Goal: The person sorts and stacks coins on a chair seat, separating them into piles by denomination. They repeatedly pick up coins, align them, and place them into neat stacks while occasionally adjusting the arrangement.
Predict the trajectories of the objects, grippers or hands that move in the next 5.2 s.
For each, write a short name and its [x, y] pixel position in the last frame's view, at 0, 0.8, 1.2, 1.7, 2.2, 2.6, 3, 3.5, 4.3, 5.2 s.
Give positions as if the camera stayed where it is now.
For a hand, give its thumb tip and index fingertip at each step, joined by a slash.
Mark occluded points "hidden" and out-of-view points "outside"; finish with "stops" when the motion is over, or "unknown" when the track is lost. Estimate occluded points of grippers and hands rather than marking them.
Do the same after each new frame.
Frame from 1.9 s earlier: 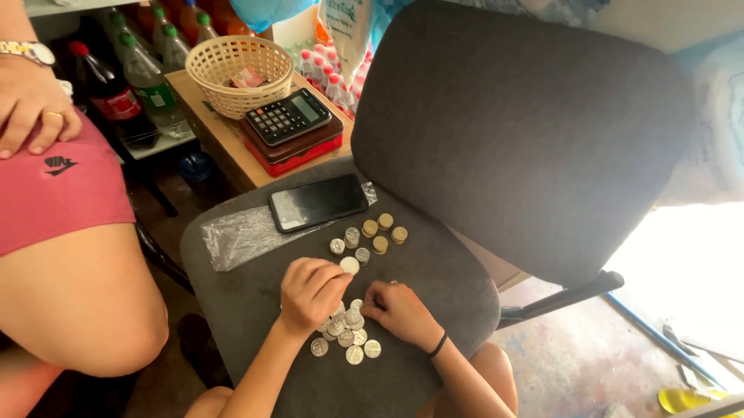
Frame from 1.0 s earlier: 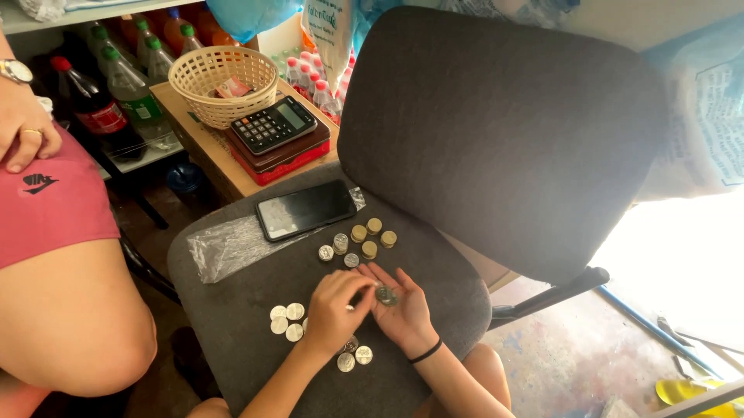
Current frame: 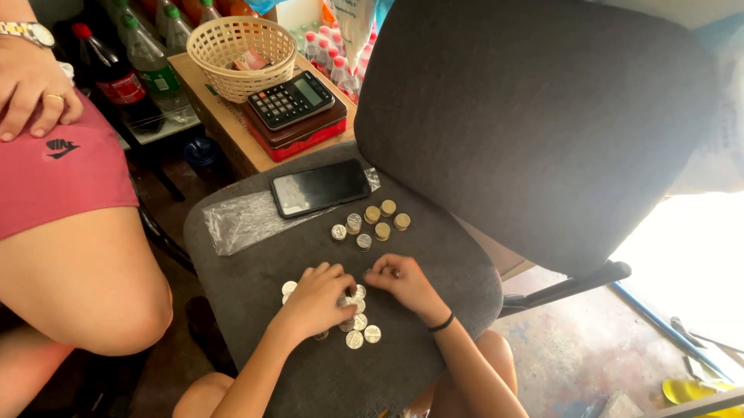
loose silver coins: [351, 316] [339, 318] [339, 318] [349, 318] [349, 323] [336, 317] [336, 317] [346, 319] [304, 311] [304, 311]
left hand: [354, 308]/[351, 298] [373, 273]/[372, 267] [358, 258]/[358, 254] [349, 304]/[343, 293] [356, 305]/[348, 301] [360, 260]/[361, 251] [366, 263]/[367, 256] [346, 303]/[348, 300] [371, 298]/[363, 293] [360, 274]/[358, 272]
right hand: [366, 279]/[370, 276] [381, 253]/[355, 263] [376, 263]/[357, 263] [366, 272]/[364, 274] [362, 295]/[372, 291] [379, 250]/[369, 261] [367, 262]/[359, 268] [359, 327]/[366, 317] [392, 258]/[370, 259] [360, 254]/[357, 265]

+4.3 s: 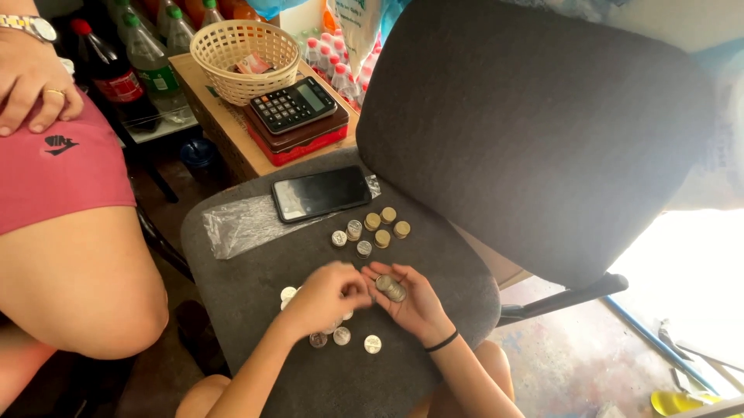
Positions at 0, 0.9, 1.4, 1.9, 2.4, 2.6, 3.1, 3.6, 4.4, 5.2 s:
stack of silver coins: [391, 288] [381, 285] [375, 283] [367, 283] [363, 282] [361, 283] [360, 283] [361, 282] [372, 307] [338, 254]
left hand: [372, 304]/[364, 299] [361, 280]/[360, 278] [353, 257]/[354, 241] [363, 280]/[368, 253] [369, 291]/[367, 254] [364, 286]/[366, 255] [367, 290]/[365, 255] [376, 298]/[352, 258] [383, 320]/[368, 325] [302, 266]/[289, 236]
right hand: [393, 265]/[371, 266] [360, 260]/[358, 271] [377, 263]/[365, 257] [391, 247]/[338, 257] [392, 249]/[342, 258] [391, 249]/[339, 259] [391, 249]/[339, 261] [388, 250]/[343, 257] [383, 343]/[382, 338] [349, 260]/[346, 265]

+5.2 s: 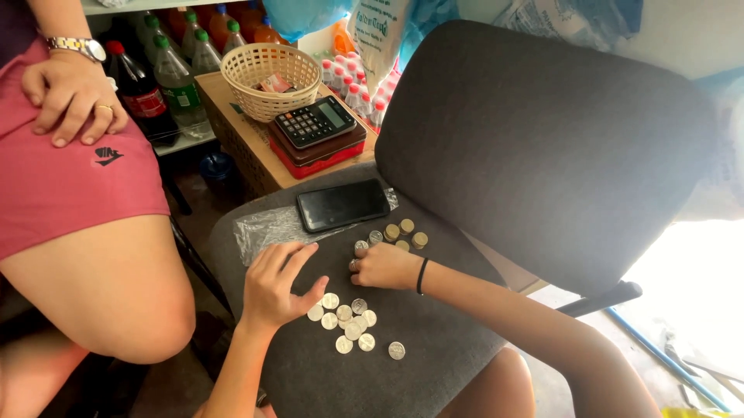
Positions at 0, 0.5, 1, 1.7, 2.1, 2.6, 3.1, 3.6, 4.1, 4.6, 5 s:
left hand: [328, 275]/[316, 247] [332, 272]/[325, 249] [336, 273]/[329, 253] [368, 290]/[353, 274] [365, 288]/[355, 275] [363, 287]/[354, 274] [363, 288]/[353, 273] [366, 285]/[354, 274] [362, 287]/[356, 269] stops
right hand: [366, 272]/[363, 277] [364, 275]/[368, 278] [362, 277]/[363, 279] [379, 289]/[373, 266] [371, 286]/[373, 267] [370, 287]/[372, 268] [390, 250]/[391, 238] [419, 256]/[418, 252] [387, 299]/[378, 283] stops

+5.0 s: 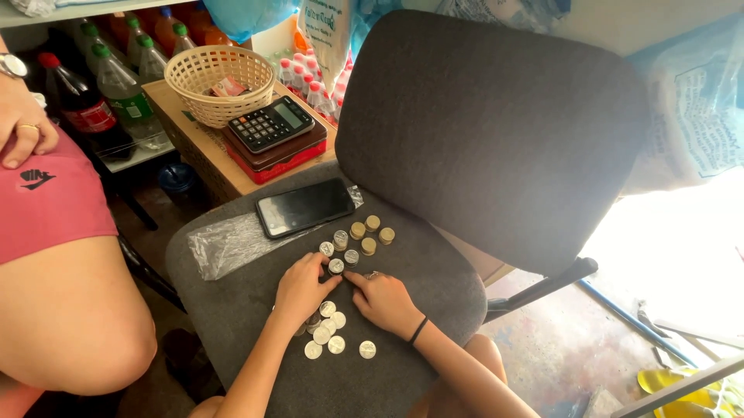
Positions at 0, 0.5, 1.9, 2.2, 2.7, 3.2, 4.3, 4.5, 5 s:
stack of silver coins: hidden hidden [361, 299] [355, 302] [355, 295] [355, 289] [377, 286] [385, 286] [386, 283]
loose silver coins: [324, 329] [324, 329] [324, 329] [324, 329] [324, 332] [322, 342] [330, 339] [332, 344] [290, 323]
left hand: [339, 280]/[327, 266] [285, 271]/[283, 263] [341, 288]/[337, 289] [351, 290]/[350, 299] [319, 309]/[322, 304] [330, 304]/[331, 298] [337, 343]/[325, 320] [335, 345]/[325, 329] [336, 349]/[333, 347]
right hand: [358, 290]/[348, 276] [363, 289]/[360, 287] [371, 258]/[334, 267] [368, 266]/[325, 271] [341, 330]/[341, 313] [354, 282]/[351, 286] [393, 255]/[354, 264] [402, 256]/[363, 261] [401, 256]/[365, 259]

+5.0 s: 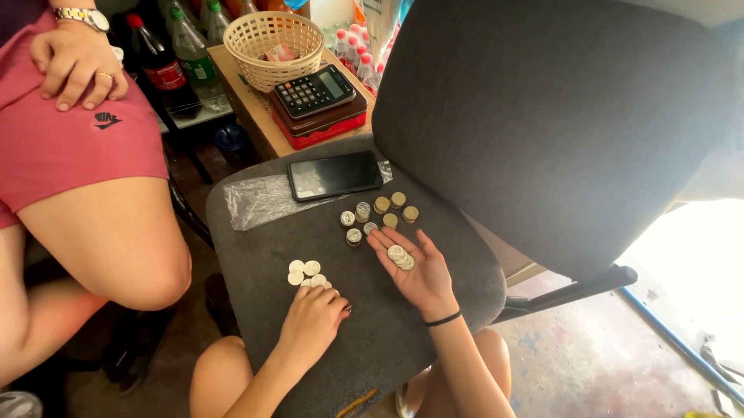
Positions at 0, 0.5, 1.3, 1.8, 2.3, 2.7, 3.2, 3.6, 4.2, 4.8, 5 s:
stack of silver coins: [400, 257] [393, 261] [391, 266] [375, 277] [375, 269] [377, 269] [373, 270] [374, 269] hidden hidden hidden
left hand: [345, 311]/[342, 310] [352, 269]/[354, 267] [375, 253]/[377, 256] [348, 245]/[348, 244] [359, 263]/[365, 251] [377, 276]/[378, 239] [382, 283]/[376, 241] [371, 279]/[360, 233] [327, 308]/[318, 299] [317, 278]/[319, 273] [334, 274]/[339, 260]
right hand: [418, 231]/[383, 230] [412, 232]/[373, 232] [412, 235]/[371, 237] [372, 257]/[361, 254] [404, 236]/[354, 240] [421, 234]/[355, 240] [418, 238]/[355, 242] [395, 242]/[357, 246] [334, 305]/[337, 292] [338, 275]/[339, 276] [341, 269]/[334, 267]

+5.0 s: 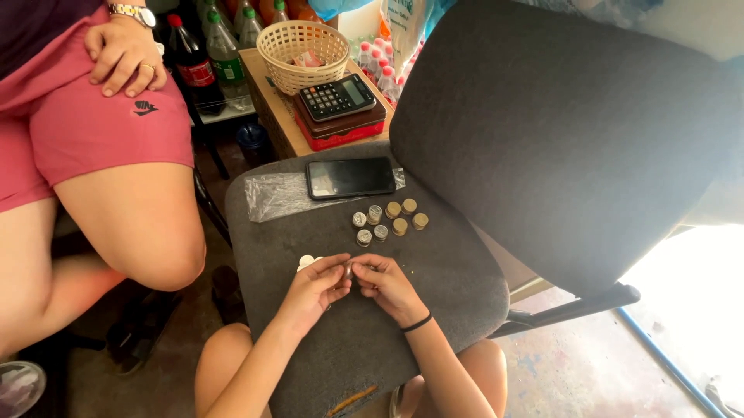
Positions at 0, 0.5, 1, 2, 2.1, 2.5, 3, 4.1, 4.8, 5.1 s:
stack of silver coins: hidden [364, 284] [361, 282] [354, 278] [357, 280] [376, 282] [389, 281] [402, 266] stops
left hand: [343, 269]/[348, 257] [351, 263]/[355, 253] [322, 282]/[314, 284] [343, 264]/[343, 257] [350, 270]/[349, 266] [351, 255]/[352, 247] [394, 288]/[386, 274] [320, 294]/[312, 258] [314, 315]/[301, 275] [318, 313]/[306, 268]
right hand: [350, 264]/[344, 262] [354, 263]/[344, 258] [351, 266]/[343, 266] [358, 255]/[337, 258] [365, 248]/[336, 253] [373, 261]/[358, 257] [406, 265]/[385, 263] [410, 253]/[405, 249] [410, 253]/[404, 248] [405, 252]/[396, 245]

